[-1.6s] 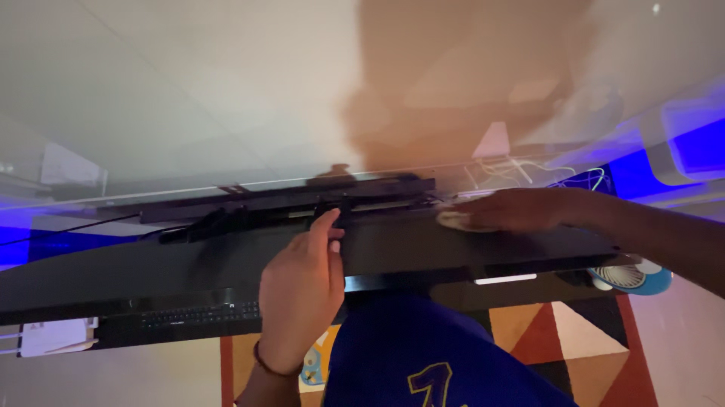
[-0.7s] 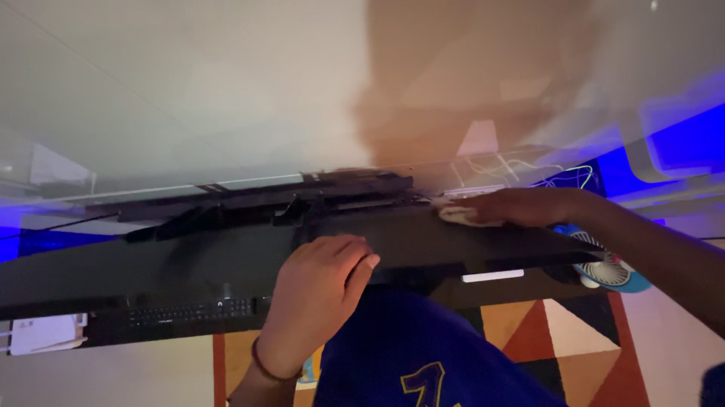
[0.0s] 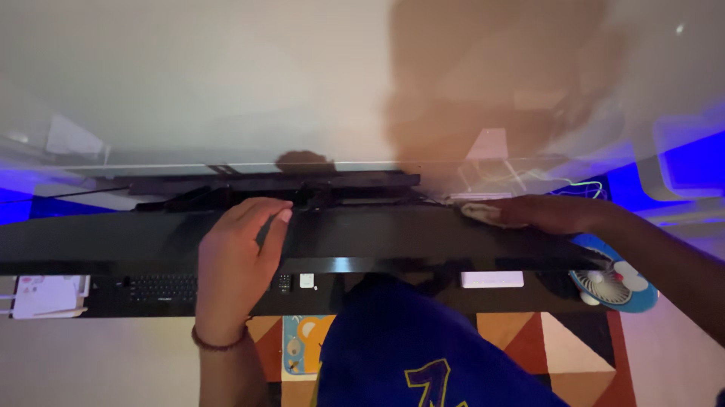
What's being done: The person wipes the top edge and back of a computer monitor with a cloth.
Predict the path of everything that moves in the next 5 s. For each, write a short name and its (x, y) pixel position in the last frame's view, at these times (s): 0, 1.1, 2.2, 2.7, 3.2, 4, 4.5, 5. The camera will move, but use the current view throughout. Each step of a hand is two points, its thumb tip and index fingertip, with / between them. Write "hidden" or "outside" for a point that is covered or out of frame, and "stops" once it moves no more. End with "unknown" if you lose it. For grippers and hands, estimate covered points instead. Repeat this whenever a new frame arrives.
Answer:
pale green cleaning cloth: (483, 211) (522, 231) (507, 228) (477, 228) (434, 232) (379, 209) (348, 215) (329, 213)
left hand: (286, 213)/(285, 202) (366, 270)/(368, 255) (383, 251)/(384, 238) (363, 252)/(362, 240) (346, 249)/(349, 240) (262, 232)/(262, 217) (240, 233)/(240, 227) (226, 237)/(233, 225)
right hand: (490, 215)/(470, 202) (548, 225)/(513, 226) (530, 232)/(493, 218) (484, 233)/(460, 212) (451, 239)/(419, 215) (382, 212)/(368, 192) (349, 224)/(342, 203) (331, 222)/(327, 203)

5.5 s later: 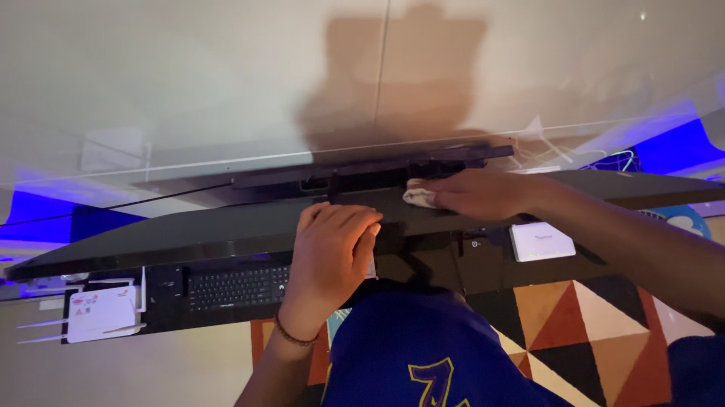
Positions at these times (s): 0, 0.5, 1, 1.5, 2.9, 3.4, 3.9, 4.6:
pale green cleaning cloth: (420, 196) (406, 200) (416, 199) (402, 200) (440, 200) (505, 188) (460, 200) (558, 188)
left hand: (376, 228)/(377, 217) (376, 231)/(375, 220) (365, 227)/(370, 217) (366, 222)/(370, 217) (361, 217)/(362, 212) (392, 212)/(390, 202) (419, 207)/(424, 197) (434, 207)/(440, 200)
right hand: (432, 197)/(410, 186) (421, 207)/(401, 193) (432, 204)/(407, 189) (416, 206)/(392, 188) (455, 209)/(423, 187) (519, 196)/(496, 179) (472, 222)/(460, 182) (567, 205)/(561, 175)

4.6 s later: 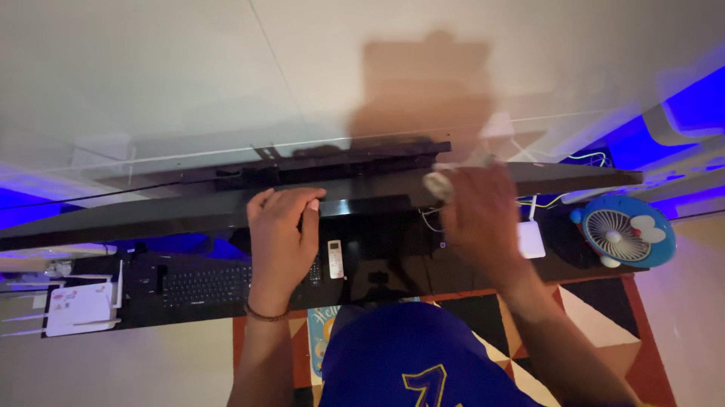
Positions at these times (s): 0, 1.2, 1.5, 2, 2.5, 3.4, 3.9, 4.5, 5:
pale green cleaning cloth: (441, 184) (408, 177) (453, 186) (511, 182) (460, 184) (486, 188) (614, 176) (432, 185) (466, 189)
left hand: (315, 201)/(323, 195) (358, 200)/(364, 193) (356, 200)/(362, 193) (356, 199)/(361, 192) (355, 198)/(360, 191) (412, 207)/(414, 189) (417, 209)/(420, 189) (361, 215)/(360, 196) (342, 223)/(339, 204)
right hand: (451, 201)/(442, 171) (399, 227)/(391, 195) (442, 234)/(437, 212) (468, 208)/(493, 179) (453, 217)/(427, 194) (476, 225)/(456, 200) (572, 222)/(586, 175) (416, 231)/(393, 195) (475, 206)/(457, 179)

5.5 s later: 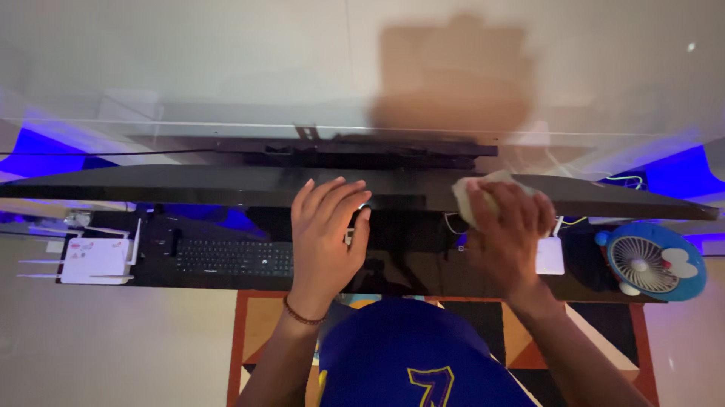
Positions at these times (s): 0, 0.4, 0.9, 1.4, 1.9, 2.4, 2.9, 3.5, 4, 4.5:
pale green cleaning cloth: (485, 192) (407, 194) (369, 193) (439, 202) (342, 207) (450, 203) (347, 206) (388, 205) (333, 186) (379, 185)
left hand: (366, 213)/(368, 195) (327, 213)/(330, 195) (301, 214)/(304, 199) (305, 212)/(308, 197) (310, 212)/(313, 195) (305, 212)/(307, 196) (304, 214)/(297, 190) (300, 213)/(292, 189) (307, 213)/(301, 189) (285, 207)/(280, 190)
right hand: (479, 217)/(472, 184) (379, 231)/(368, 181) (381, 223)/(343, 194) (448, 209)/(427, 176) (342, 210)/(327, 180) (445, 208)/(434, 183) (334, 208)/(344, 184) (378, 197)/(379, 182) (337, 204)/(331, 174) (402, 213)/(383, 173)

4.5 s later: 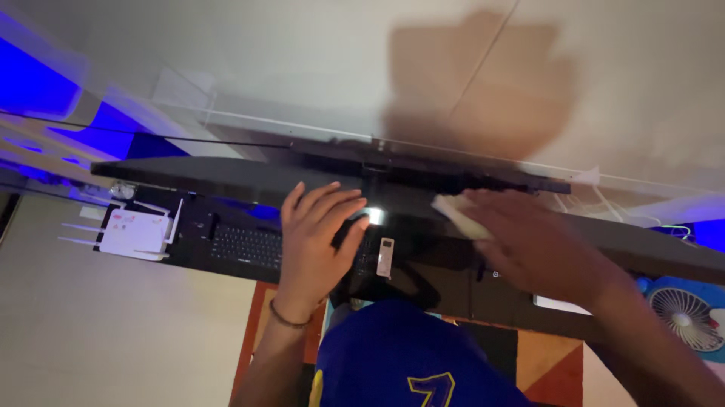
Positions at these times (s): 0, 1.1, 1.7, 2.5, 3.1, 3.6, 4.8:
pale green cleaning cloth: (460, 214) (394, 190) (404, 192) (407, 188) (459, 203) (494, 205) (411, 199)
left hand: (366, 222)/(363, 205) (324, 213)/(323, 197) (321, 211)/(320, 194) (316, 210)/(317, 193) (319, 209)/(320, 194) (328, 212)/(329, 198) (328, 210)/(329, 200)
right hand: (481, 245)/(466, 202) (383, 218)/(395, 185) (400, 181)/(394, 180) (410, 187)/(405, 182) (476, 214)/(464, 201) (498, 220)/(493, 204) (414, 268)/(402, 196)

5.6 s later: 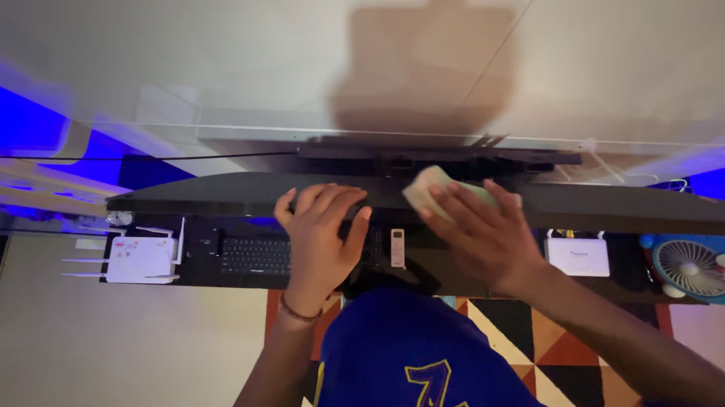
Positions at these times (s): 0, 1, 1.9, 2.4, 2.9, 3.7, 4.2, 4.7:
pale green cleaning cloth: (442, 192) (456, 200) (428, 267) (440, 259) (409, 251) (411, 247) stops
left hand: (368, 210)/(363, 197) (362, 209)/(357, 192) (428, 262)/(428, 249) (427, 267)/(413, 263) (406, 248)/(402, 254) stops
right hand: (455, 228)/(423, 206) (452, 236)/(431, 217) (443, 271)/(461, 246) (447, 249)/(454, 241) (406, 221)/(412, 210) (406, 223)/(420, 218) stops

